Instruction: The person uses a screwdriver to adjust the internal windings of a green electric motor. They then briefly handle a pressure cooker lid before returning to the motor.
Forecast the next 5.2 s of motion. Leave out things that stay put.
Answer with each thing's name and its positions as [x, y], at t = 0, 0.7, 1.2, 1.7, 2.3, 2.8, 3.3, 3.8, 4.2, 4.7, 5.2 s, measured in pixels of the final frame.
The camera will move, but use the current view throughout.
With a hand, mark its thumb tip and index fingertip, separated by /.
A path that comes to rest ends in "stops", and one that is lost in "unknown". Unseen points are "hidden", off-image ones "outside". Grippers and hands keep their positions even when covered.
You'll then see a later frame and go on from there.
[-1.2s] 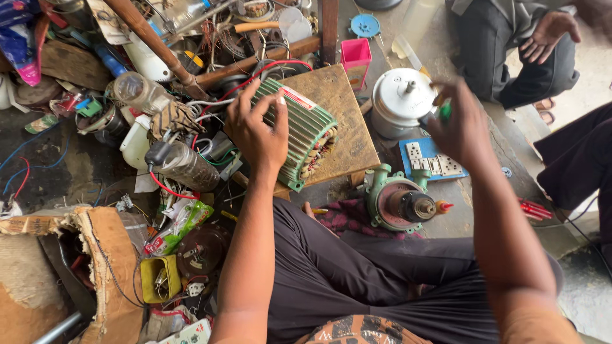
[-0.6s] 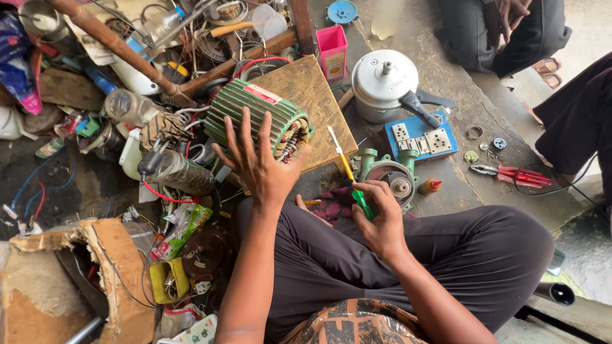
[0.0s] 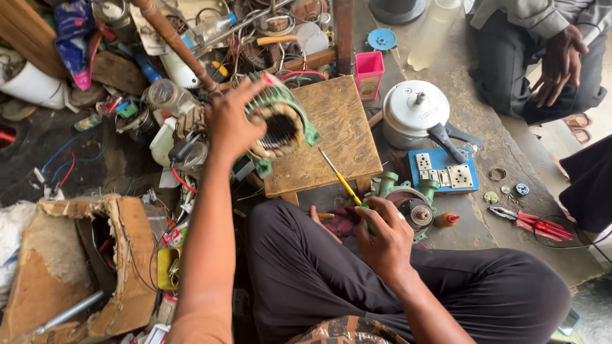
green ribbed electric motor housing with windings: [273, 122] [271, 100] [269, 100] [273, 99] [274, 100] [276, 102] [268, 105] [274, 100] [272, 100] [271, 102] [264, 106]
screwdriver with green handle and yellow shaft: [351, 191] [349, 161] [326, 147] [318, 141] [298, 127] [297, 127] [279, 118] [317, 132] [306, 130] [294, 126] hidden
left hand: [260, 122]/[263, 83] [254, 85]/[262, 59] [251, 84]/[256, 60] [258, 86]/[261, 62] [259, 88]/[260, 61] [258, 89]/[261, 64] [253, 89]/[259, 66] [258, 87]/[261, 62] stops
right hand: [363, 218]/[359, 208] [358, 184]/[357, 170] [344, 163]/[337, 150] [336, 153]/[327, 141] [315, 131]/[315, 130] [309, 130]/[305, 129] [288, 121]/[283, 114] [326, 142]/[324, 138] [314, 136]/[319, 138] [307, 123]/[315, 132] [283, 107]/[287, 113]

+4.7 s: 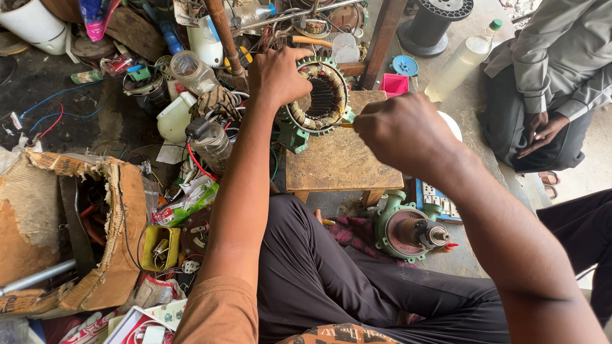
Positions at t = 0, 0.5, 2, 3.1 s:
screwdriver with green handle and yellow shaft: [351, 125] hidden hidden [389, 123]
right hand: [366, 125]/[370, 135] [344, 105]/[346, 112] [355, 101]/[363, 106] [396, 131]/[393, 134]

